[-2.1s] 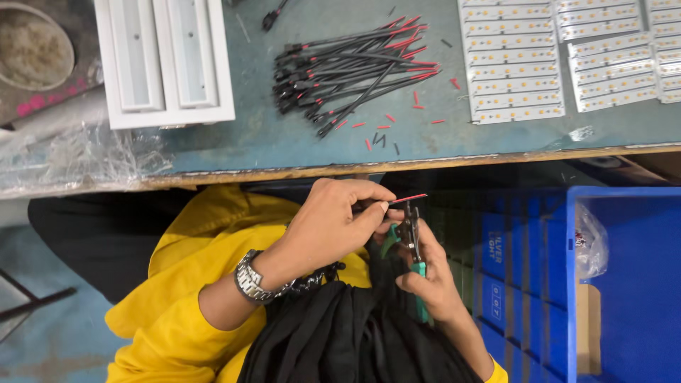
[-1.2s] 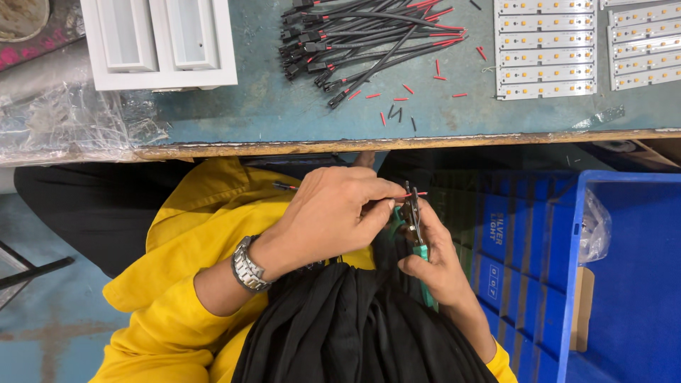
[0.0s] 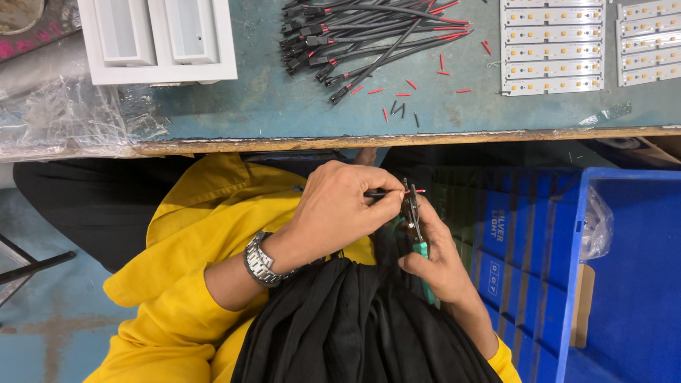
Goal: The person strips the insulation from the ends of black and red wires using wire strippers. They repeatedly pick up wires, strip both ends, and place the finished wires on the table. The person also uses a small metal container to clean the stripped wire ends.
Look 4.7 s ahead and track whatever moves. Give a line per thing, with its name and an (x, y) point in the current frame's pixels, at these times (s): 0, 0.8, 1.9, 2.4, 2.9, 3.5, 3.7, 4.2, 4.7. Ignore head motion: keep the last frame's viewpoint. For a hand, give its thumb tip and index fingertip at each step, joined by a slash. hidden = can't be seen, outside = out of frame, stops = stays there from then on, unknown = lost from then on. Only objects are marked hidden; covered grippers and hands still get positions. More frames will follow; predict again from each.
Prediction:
green-handled wire strippers: (414, 226) (408, 222) (422, 216) (408, 226) (420, 220) (401, 227) stops
black and red wire: hidden hidden hidden hidden hidden (349, 186) (342, 194) (334, 194) (344, 195)
left hand: (399, 196)/(400, 191) (391, 193)/(393, 194) (433, 80)/(419, 86) (420, 20)/(416, 2) unknown
right hand: (408, 264)/(399, 195) (401, 259)/(388, 197) (417, 258)/(399, 179) (410, 263)/(387, 191) (419, 258)/(398, 181) (394, 262)/(381, 192) (388, 261)/(377, 190) (391, 258)/(378, 195) (393, 256)/(382, 192)

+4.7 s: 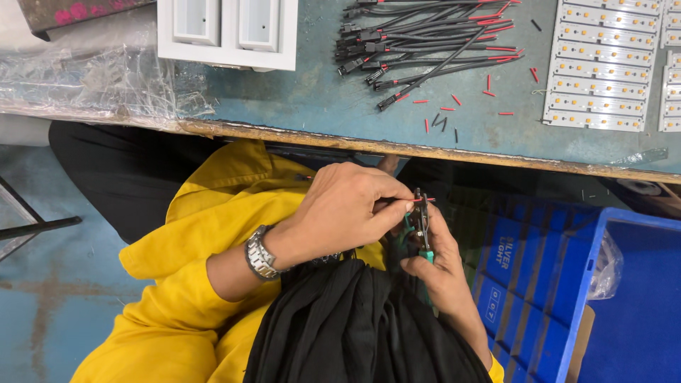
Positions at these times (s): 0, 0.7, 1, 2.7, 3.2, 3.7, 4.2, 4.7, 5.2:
green-handled wire strippers: (421, 234) (421, 234) (420, 234) (432, 231) (410, 222) (422, 231) (412, 242) (417, 239) (417, 239)
black and red wire: (375, 199) (382, 207) (382, 204) (458, 143) hidden hidden hidden hidden hidden
black and red wire: (434, 70) (434, 70) (434, 70) (434, 70) (490, 45) (431, 121) (373, 196) (363, 201) (367, 206)
left hand: (407, 207)/(409, 201) (409, 206)/(410, 198) (407, 206)/(408, 201) (525, 127)/(509, 123) (466, 60)/(453, 36) (504, 130)/(493, 124) (396, 196)/(397, 191) (396, 204)/(398, 198) (397, 210)/(402, 205)
right hand: (409, 267)/(406, 202) (409, 269)/(407, 200) (409, 270)/(404, 201) (427, 264)/(415, 197) (430, 230)/(403, 194) (407, 257)/(405, 205) (398, 269)/(394, 214) (398, 268)/(405, 206) (400, 269)/(405, 206)

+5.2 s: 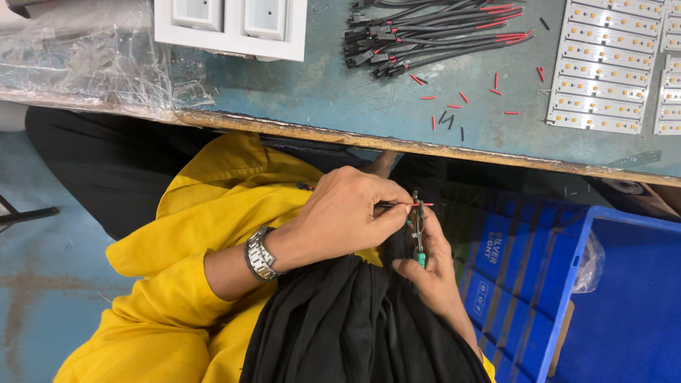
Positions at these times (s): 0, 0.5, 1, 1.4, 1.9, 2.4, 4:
left hand: (403, 208)/(407, 203) (394, 210)/(405, 203) (404, 206)/(404, 203) (399, 206)/(400, 205) (400, 204)/(399, 205) (399, 205)/(397, 208) (566, 189)/(562, 174)
right hand: (399, 266)/(406, 203) (400, 265)/(398, 207) (398, 266)/(399, 202) (395, 266)/(398, 201) (394, 262)/(390, 209) (395, 264)/(389, 212) (669, 335)/outside

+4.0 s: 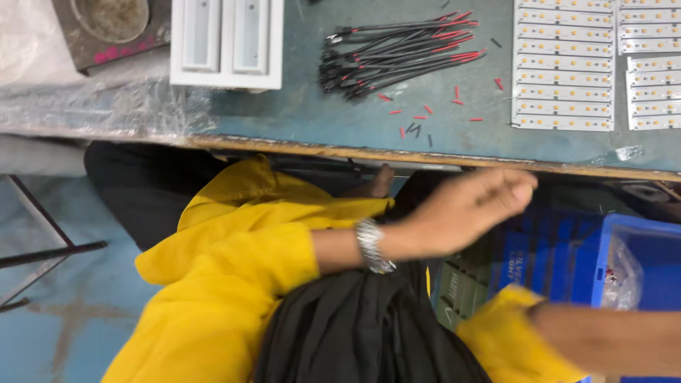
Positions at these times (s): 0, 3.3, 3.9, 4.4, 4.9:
green-handled wire strippers: hidden (543, 240) (536, 239) (516, 238) (439, 230)
small bunch of black and red wires: hidden hidden hidden (423, 150) (367, 214)
right hand: (623, 306)/outside (499, 233)/(569, 205) (491, 232)/(558, 202) (472, 243)/(526, 191) (413, 248)/(432, 177)

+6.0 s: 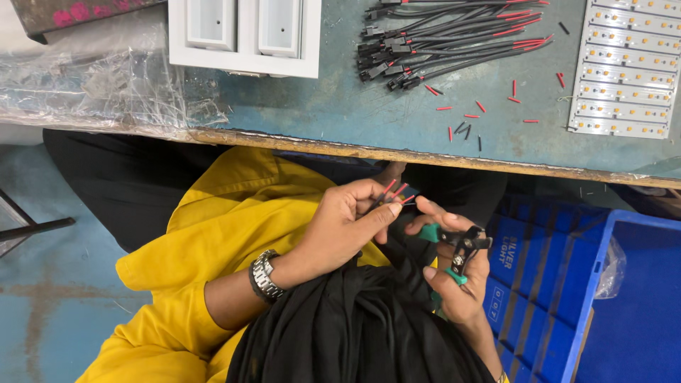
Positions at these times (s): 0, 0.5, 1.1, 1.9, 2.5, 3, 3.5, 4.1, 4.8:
green-handled wire strippers: (455, 256) (453, 253) (453, 246) (417, 244) (405, 245) (408, 245) (408, 242) (504, 250) (412, 257)
small bunch of black and red wires: (372, 207) (374, 218) (373, 219) (364, 210) (362, 213) (365, 216) (366, 214) (326, 209) (367, 218)
left hand: (395, 209)/(398, 210) (400, 223)/(392, 220) (405, 219)/(401, 219) (395, 217)/(392, 216) (398, 213)/(396, 214) (400, 218)/(400, 215) (400, 215)/(400, 213) (392, 214)/(393, 210) (398, 211)/(396, 209)
right hand: (424, 271)/(443, 218) (431, 265)/(450, 210) (431, 268)/(446, 198) (408, 273)/(397, 217) (395, 269)/(391, 216) (401, 257)/(398, 214) (402, 253)/(396, 216) (469, 254)/(492, 212) (406, 289)/(389, 235)

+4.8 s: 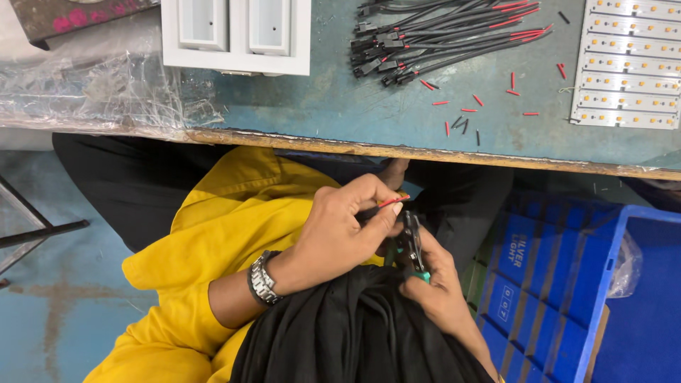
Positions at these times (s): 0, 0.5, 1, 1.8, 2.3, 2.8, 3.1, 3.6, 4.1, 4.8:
green-handled wire strippers: (413, 254) (413, 248) (412, 250) (411, 252) (410, 251) (586, 279) (418, 233) (432, 253) (429, 232) (398, 243)
small bunch of black and red wires: (365, 215) (358, 219) (354, 222) (352, 224) (354, 225) (320, 231) (358, 215) stops
left hand: (396, 208)/(394, 206) (387, 228)/(391, 204) (387, 231)/(395, 210) (388, 239)/(394, 218) (389, 240)/(395, 219) (367, 210)/(365, 212) (391, 217)/(391, 216) (383, 205)/(380, 206) (380, 205)/(370, 206) (386, 211)/(380, 219)
right hand: (408, 287)/(390, 233) (406, 279)/(392, 226) (408, 276)/(396, 229) (410, 275)/(394, 237) (407, 271)/(399, 244) (554, 264)/(565, 233) (422, 247)/(398, 215) (435, 273)/(413, 222) (410, 255)/(404, 214) (383, 268)/(380, 222)

